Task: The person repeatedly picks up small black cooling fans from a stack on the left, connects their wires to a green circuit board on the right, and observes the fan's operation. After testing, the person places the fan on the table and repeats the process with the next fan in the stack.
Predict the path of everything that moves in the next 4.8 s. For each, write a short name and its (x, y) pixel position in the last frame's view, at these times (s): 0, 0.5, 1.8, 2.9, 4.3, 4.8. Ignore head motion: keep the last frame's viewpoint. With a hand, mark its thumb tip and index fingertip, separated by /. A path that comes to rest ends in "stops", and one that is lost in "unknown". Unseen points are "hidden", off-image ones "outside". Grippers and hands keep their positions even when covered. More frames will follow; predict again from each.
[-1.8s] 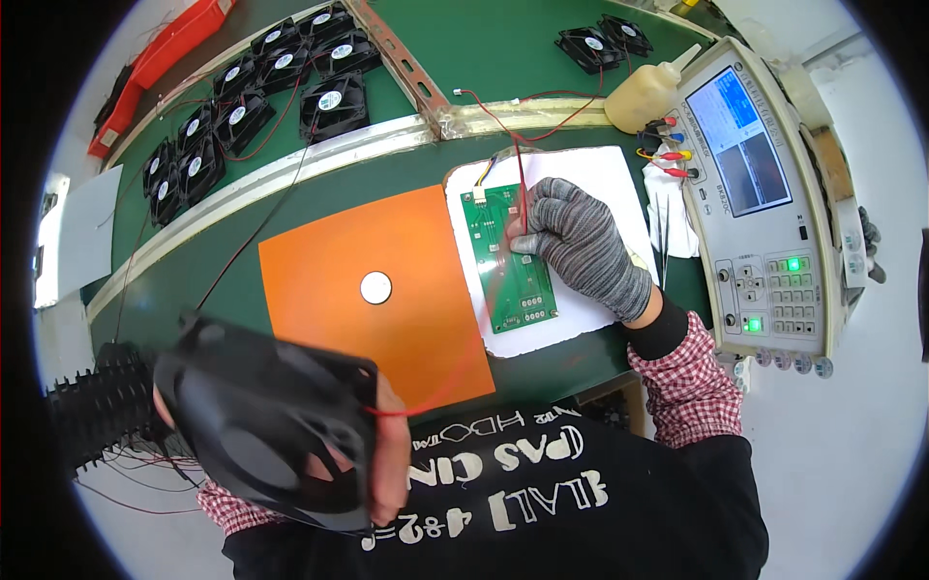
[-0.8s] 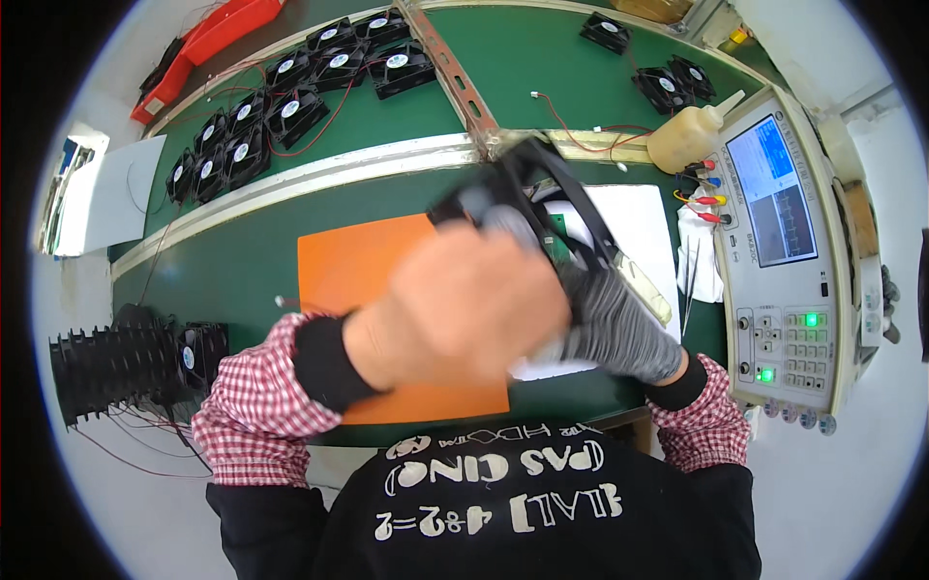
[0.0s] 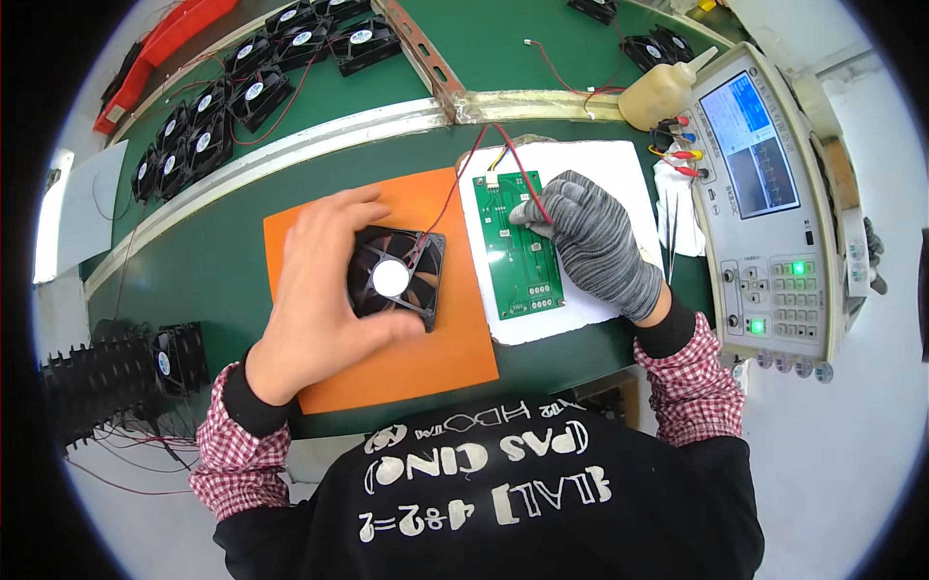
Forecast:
black cooling fan: (395, 277) (381, 480) outside stops
black cooling fan: (364, 45) (364, 45) (496, 342) (400, 268) (379, 310) outside
black cooling fan: (258, 96) (258, 96) (258, 96) (258, 96) (258, 96) (485, 125)
left hand: (405, 316)/(392, 221) (352, 497)/(410, 417) (482, 418)/(538, 410) (421, 325)/(403, 214) (349, 250)/(282, 130) (454, 190)/(491, 112)
right hand: (537, 226)/(522, 214) (528, 233)/(524, 221) (511, 313)/(472, 265) (540, 222)/(527, 206) (530, 227)/(522, 222) (560, 200)/(582, 142)

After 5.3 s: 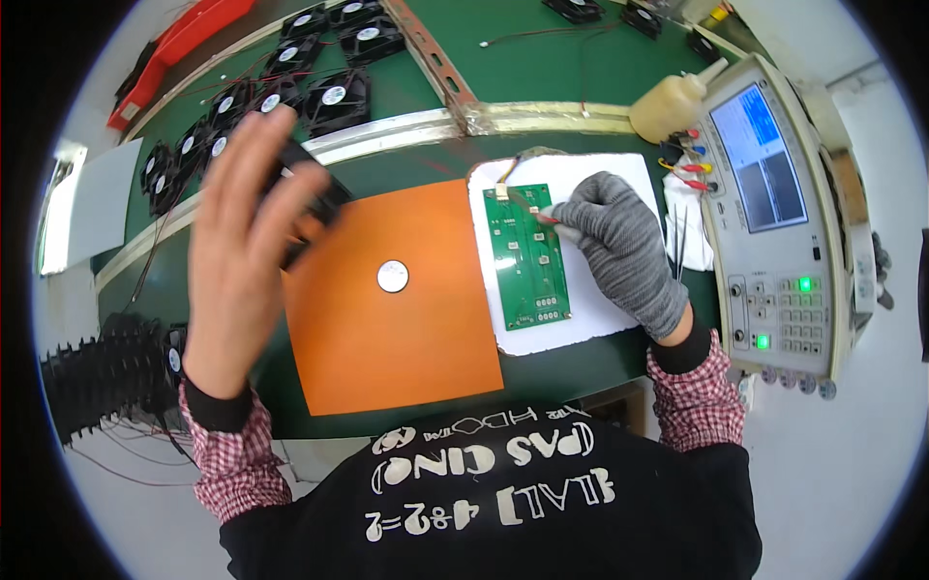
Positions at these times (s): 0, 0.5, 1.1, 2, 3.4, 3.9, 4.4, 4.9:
black cooling fan: (298, 200) (407, 281) (259, 457) (614, 15) stops
black cooling fan: (337, 101) (337, 101) (337, 101) (416, 145) (424, 287) (423, 288) (264, 560) (519, 54)
black cooling fan: (276, 100) (276, 100) (276, 100) (276, 100) (276, 100) (276, 100) (276, 100) (232, 149)
left hand: (279, 233)/(318, 181) (413, 331)/(411, 215) (311, 458)/(379, 413) (411, 207)/(408, 199) (437, 342)/(424, 230) (430, 334)/(426, 230) (230, 500)/(343, 486) (405, 128)/(359, 55)
right hand: (565, 232)/(553, 216) (550, 241)/(536, 233) (541, 246)/(538, 236) (557, 242)/(578, 173) (542, 246)/(533, 225) (547, 260)/(524, 247) (535, 252)/(532, 238) (549, 234)/(550, 221)

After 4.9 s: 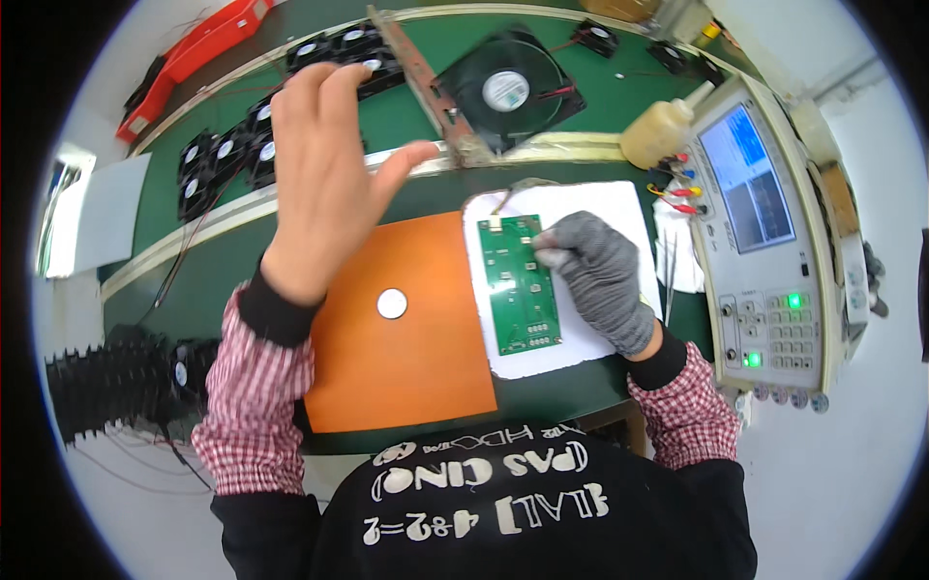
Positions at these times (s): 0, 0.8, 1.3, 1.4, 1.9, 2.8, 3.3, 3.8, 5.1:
black cooling fan: (508, 90) (534, 45) stops
black cooling fan: (269, 193) (204, 230) (402, 305) (406, 306) (379, 415) (530, 45) stops
black cooling fan: (259, 170) (259, 170) (259, 170) (259, 170) (259, 170) (328, 114) (233, 204) (400, 302) (507, 28)
left hand: (407, 157)/(366, 90) (214, 298)/(211, 293) (423, 359)/(403, 268) (427, 357)/(418, 252) (385, 438)/(364, 366) (329, 135)/(330, 74) (238, 194)/(178, 162) (412, 324)/(400, 249) (380, 106)/(357, 49)
right hand: (540, 257)/(541, 245) (567, 260)/(549, 247) (534, 268)/(534, 254) (535, 271)/(530, 257) (541, 276)/(529, 269) (550, 246)/(551, 215) (517, 444)/(510, 433) (539, 264)/(529, 255) (548, 251)/(558, 218)

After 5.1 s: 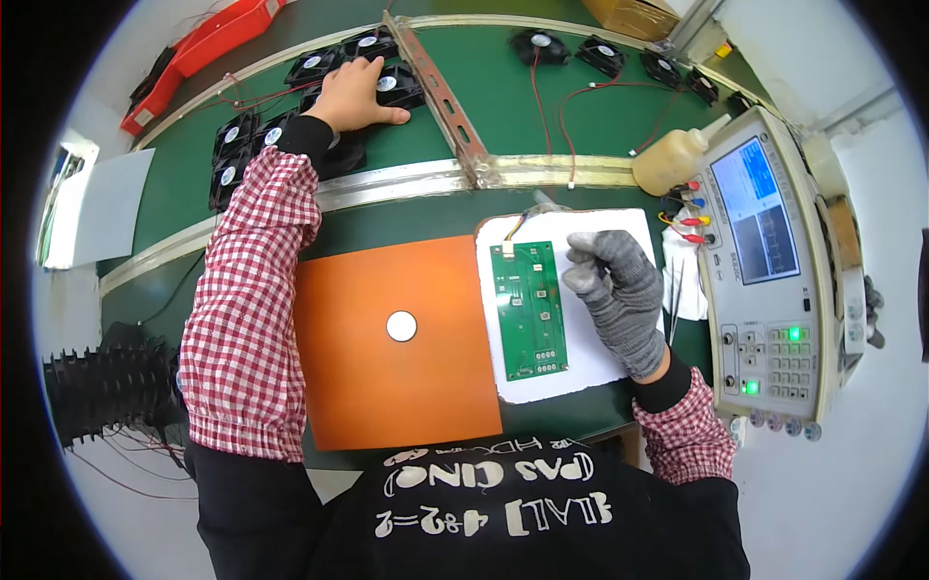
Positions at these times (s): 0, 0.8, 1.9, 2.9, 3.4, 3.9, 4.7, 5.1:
black cooling fan: (395, 87) (347, 292) (427, 324) (520, 89) (625, 77) stops
black cooling fan: (340, 154) (340, 154) (340, 154) (340, 154) (488, 454) (426, 318) (366, 516) (419, 400)
left hand: (400, 114)/(380, 54) (324, 301)/(359, 270) (436, 371)/(426, 266) (429, 157)/(430, 115) (413, 456)/(418, 450) (375, 330)/(375, 301) (363, 520)/(399, 454) (433, 405)/(363, 275)
right hand: (563, 275)/(575, 244) (555, 321)/(538, 299) (554, 292)/(541, 286) (553, 280)/(554, 263) (531, 366)/(502, 336) (543, 295)/(543, 279) (531, 303)/(543, 291) (536, 303)/(539, 285)

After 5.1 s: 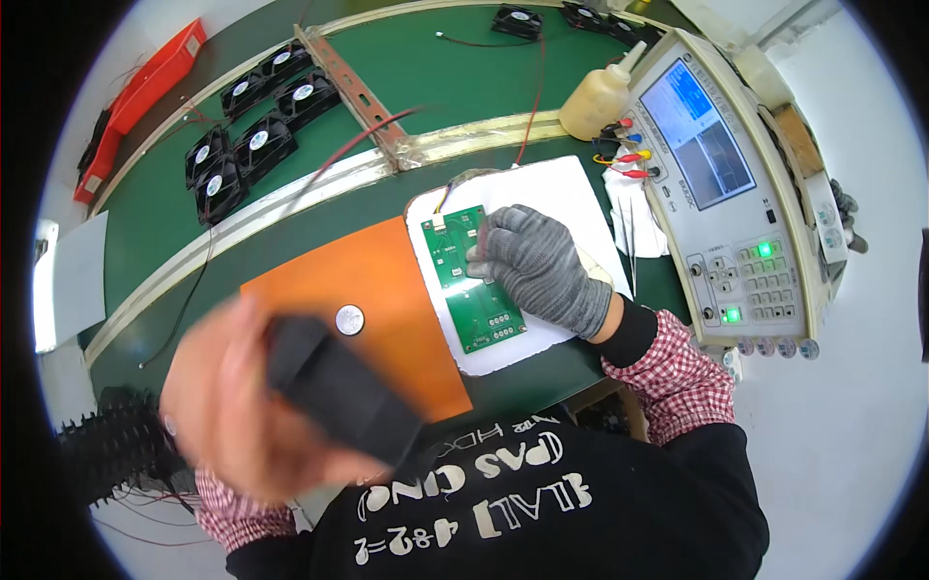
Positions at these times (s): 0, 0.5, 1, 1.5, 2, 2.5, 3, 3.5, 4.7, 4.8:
black cooling fan: (341, 391) (393, 10) hidden hidden hidden hidden hidden hidden hidden hidden
black cooling fan: (264, 146) (325, 171) (207, 248) (343, 310) (374, 563) (297, 513) (560, 23) stops
black cooling fan: (306, 97) (306, 97) (306, 97) (306, 97) (306, 97) (306, 97) (303, 107) (213, 250) (291, 515) (399, 403)
left hand: (364, 396)/(258, 275) (334, 200)/(336, 123) (213, 283)/(237, 233) (361, 347)/(320, 257) (316, 505)/(264, 488) (303, 475)/(270, 404) (320, 128)/(296, 82) (240, 276)/(203, 195) (315, 553)/(317, 445) (431, 453)/(348, 292)
right hand: (478, 273)/(476, 253) (497, 232)/(519, 159) (503, 249)/(493, 238) (488, 262)/(473, 254) (482, 265)/(474, 254) (474, 270)/(473, 261) (490, 238)/(500, 193) (512, 257)/(483, 239) (472, 276)/(479, 263) (481, 269)/(486, 256)

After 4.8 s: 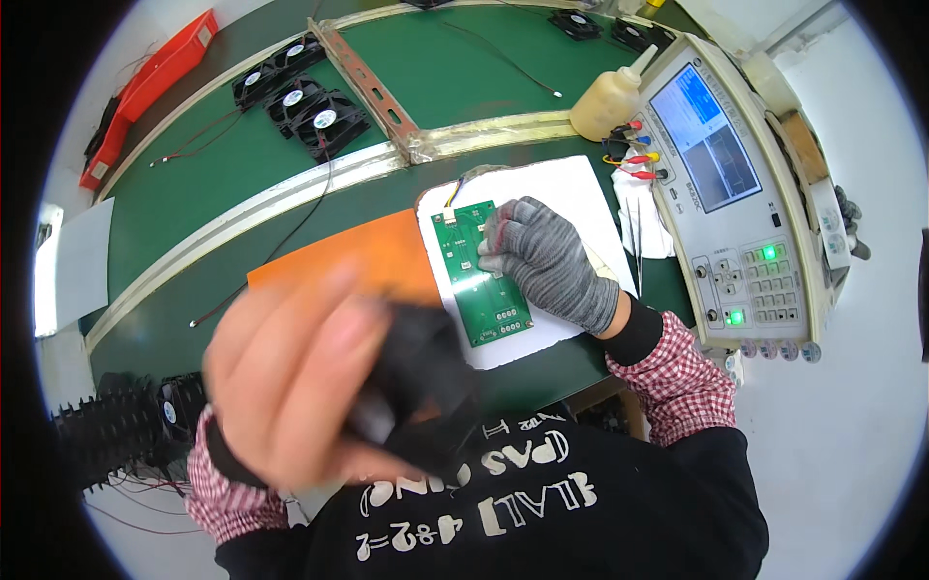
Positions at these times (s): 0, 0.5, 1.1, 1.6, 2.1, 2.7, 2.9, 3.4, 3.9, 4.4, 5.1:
black cooling fan: (406, 384) (536, 28) stops
black cooling fan: (330, 125) (371, 146) (337, 298) (360, 322) (417, 344) (476, 17) stops
black cooling fan: (295, 104) (295, 104) (295, 104) (295, 104) (295, 104) (415, 212) (386, 348) (367, 304) (361, 411) (385, 328) (484, 7)
black cooling fan: (298, 54) (298, 54) (298, 54) (298, 54) (298, 54) (298, 54) (298, 54) (298, 54) (298, 54) (298, 54) (364, 155)
left hand: (435, 438)/(363, 269) (402, 201)/(379, 208) (324, 284)/(313, 266) (383, 355)/(358, 274) (424, 365)/(383, 204) (412, 261)/(411, 176) (361, 340)/(392, 270) (382, 355)/(360, 247) (380, 443)/(336, 365) (401, 361)/(316, 204) (352, 226)/(354, 215)
right hand: (490, 262)/(495, 250) (474, 285)/(468, 220) (483, 267)/(472, 249) (493, 263)/(472, 254) (493, 260)/(485, 251) (490, 264)/(483, 194) (492, 299)/(449, 258) (492, 256)/(486, 241) (491, 262)/(487, 250) (491, 260)/(494, 245) (494, 275)/(476, 227)

